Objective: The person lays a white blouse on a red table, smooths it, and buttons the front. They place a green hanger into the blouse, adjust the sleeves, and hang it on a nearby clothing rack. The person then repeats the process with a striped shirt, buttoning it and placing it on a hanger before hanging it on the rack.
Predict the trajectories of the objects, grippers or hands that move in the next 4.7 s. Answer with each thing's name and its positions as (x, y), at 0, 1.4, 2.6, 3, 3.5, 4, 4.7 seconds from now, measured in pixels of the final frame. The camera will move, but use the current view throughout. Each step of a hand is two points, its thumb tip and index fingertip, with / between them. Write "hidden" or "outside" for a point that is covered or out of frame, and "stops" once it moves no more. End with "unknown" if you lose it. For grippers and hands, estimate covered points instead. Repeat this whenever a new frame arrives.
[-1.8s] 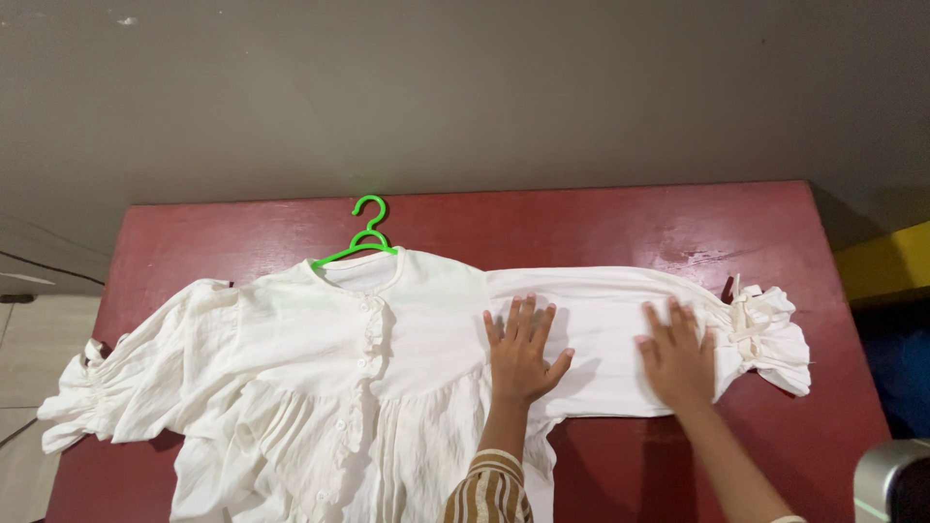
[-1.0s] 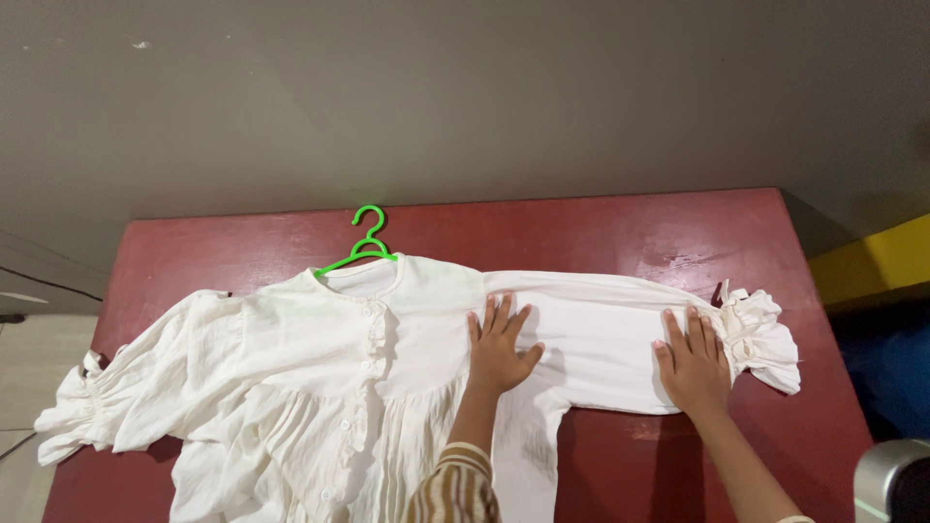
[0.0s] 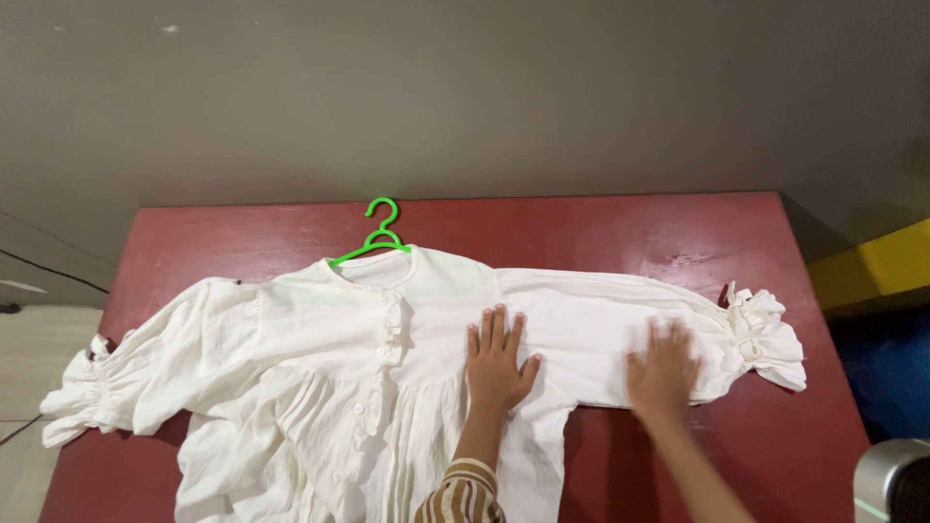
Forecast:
white blouse: (381, 392) (435, 391) (437, 421) (434, 465) outside outside outside
green plastic hanger: (384, 240) (426, 241) (469, 310) (540, 406) outside outside outside
left hand: (536, 356)/(517, 315) (358, 301)/(350, 275) (353, 283)/(369, 268) (400, 305)/(423, 294) (548, 458)/(581, 456) outside outside
right hand: (628, 348)/(655, 317) (548, 300)/(543, 276) (551, 328)/(543, 299) (615, 410)/(607, 377) outside outside outside

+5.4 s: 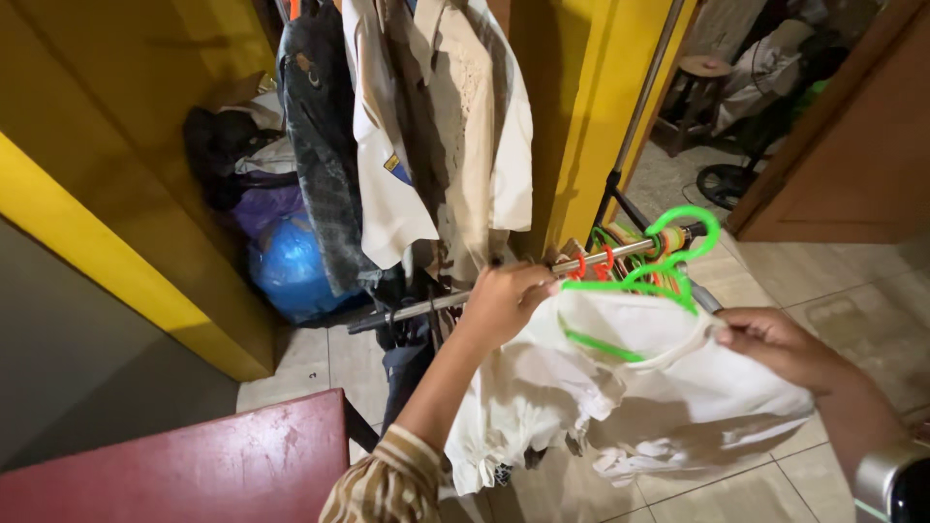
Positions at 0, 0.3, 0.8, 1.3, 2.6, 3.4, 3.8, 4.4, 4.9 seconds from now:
white blouse: (639, 392) (668, 332) (710, 217) (681, 121) (642, 119) (627, 76) (616, 51) (602, 73) (602, 73)
green plastic hanger: (654, 279) (713, 176) outside outside outside outside outside outside hidden
left hand: (553, 289)/(549, 286) (566, 204)/(553, 172) (566, 145)/(569, 106) (612, 35)/outside (578, 43)/(579, 10) (519, 170)/(516, 151) (516, 176)/(517, 160) (530, 235)/(532, 213) (443, 328)/(432, 309)
right hand: (719, 337)/(703, 336) (782, 256)/(762, 258) (824, 71)/(795, 80) outside outside (614, 156)/(607, 166) (599, 155)/(593, 166) (601, 185)/(652, 145) (509, 258)/(511, 215)

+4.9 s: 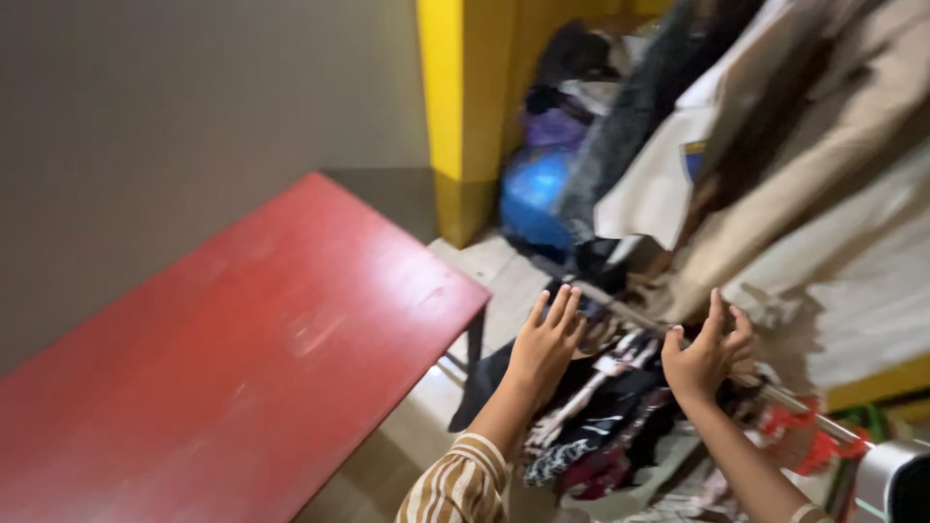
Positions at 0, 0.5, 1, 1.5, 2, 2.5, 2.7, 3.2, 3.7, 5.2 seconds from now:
left hand: (574, 336)/(577, 314) (353, 368)/(351, 345) (109, 517)/(88, 496) outside outside outside outside outside outside outside
right hand: (679, 329)/(716, 293) (467, 317)/(471, 280) (217, 371)/(219, 367) outside/(16, 521) outside outside outside outside outside outside

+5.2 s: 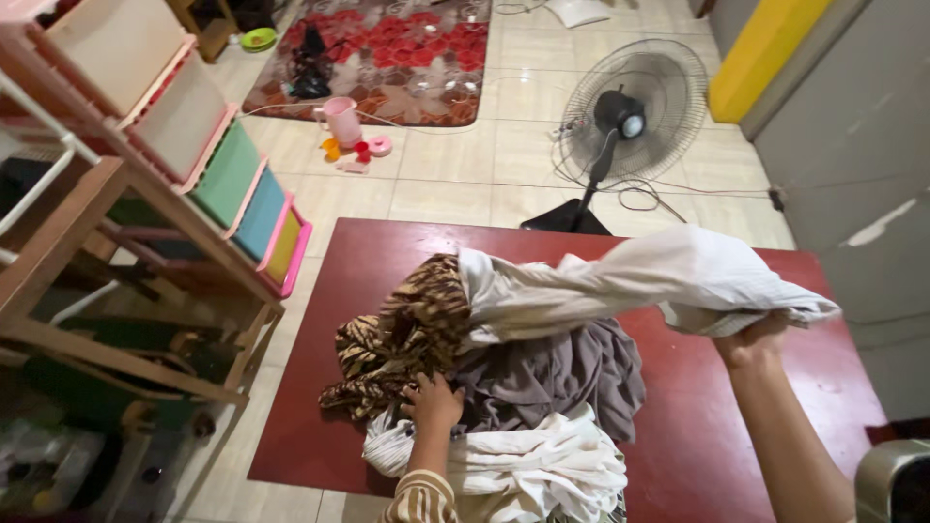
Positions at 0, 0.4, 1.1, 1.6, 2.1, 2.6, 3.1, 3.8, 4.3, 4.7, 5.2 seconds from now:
striped shirt: (639, 283) (719, 278) (686, 266) (668, 273) (697, 326) (795, 337) (797, 336) outside outside outside outside
tiger-print garment: (404, 337) (436, 294) (448, 267) (448, 267) (468, 294) (438, 269) (448, 199) hidden hidden hidden hidden
left hand: (465, 390)/(437, 371) (458, 337)/(428, 319) (527, 333)/(508, 291) (582, 261)/(581, 257) (580, 338)/(561, 312) (517, 282)/(494, 269) (838, 389)/(865, 349) outside outside outside outside
right hand: (780, 273)/(746, 255) (893, 302)/(850, 274) (914, 358)/(875, 332) (665, 384)/(722, 340) (771, 345)/(739, 328) (925, 364)/(906, 351) (886, 446)/(920, 451) outside outside outside outside

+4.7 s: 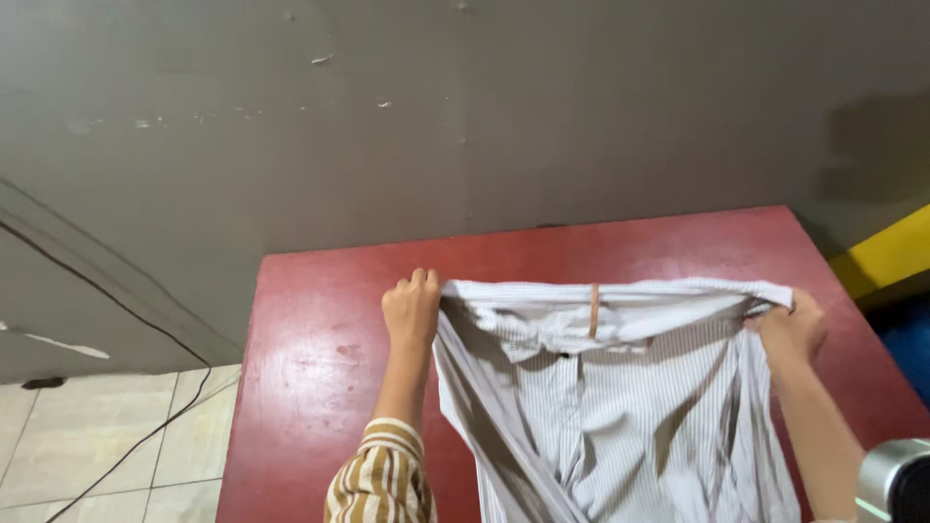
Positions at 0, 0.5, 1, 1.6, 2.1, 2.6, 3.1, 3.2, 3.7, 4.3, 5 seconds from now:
striped shirt: (618, 407) (643, 416) (606, 424) (622, 403) (607, 411) (605, 422) (611, 417) (610, 414) stops
left hand: (425, 288)/(427, 288) (575, 419)/(547, 400) (373, 371)/(370, 358) (556, 325)/(555, 279) (541, 406)/(518, 370) (501, 437)/(487, 399) (603, 364)/(584, 356) (592, 363)/(577, 358) (592, 363)/(587, 362) (599, 367)/(592, 362) (599, 371)/(593, 364)
right hand: (774, 311)/(761, 297) (657, 387)/(664, 362) (653, 400)/(661, 365) (655, 336)/(662, 302) (654, 395)/(654, 363) (686, 415)/(683, 383) (621, 416)/(608, 393) (618, 416)/(600, 401) (601, 369)/(609, 356) (603, 369)/(601, 371) (608, 374)/(612, 367)

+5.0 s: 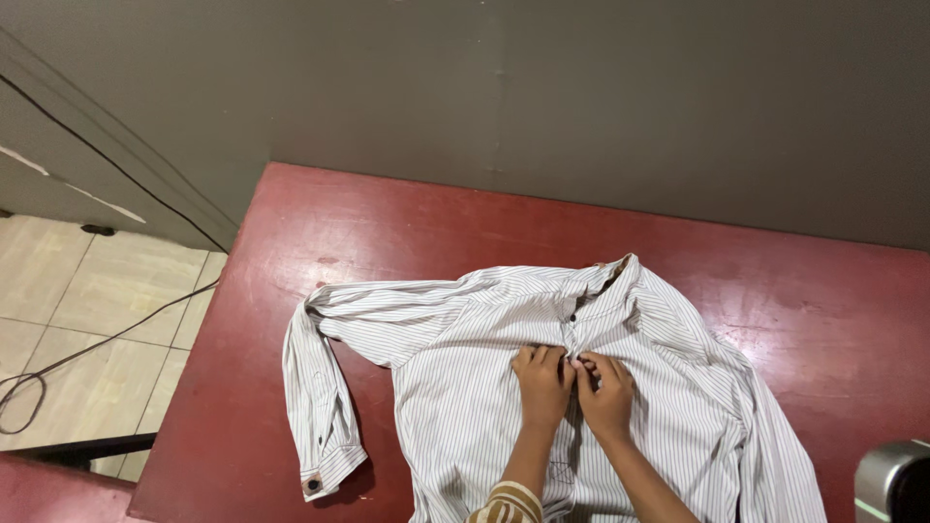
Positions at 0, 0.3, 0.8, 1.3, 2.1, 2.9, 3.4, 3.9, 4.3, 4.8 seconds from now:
left hand: (568, 361)/(563, 352) (566, 362)/(566, 354) (566, 362)/(564, 358) (567, 362)/(566, 357) (558, 355)/(548, 343) (563, 366)/(557, 359) (566, 363)/(562, 352) (557, 356)/(556, 349) (570, 373)/(557, 371) (570, 381)/(561, 384)

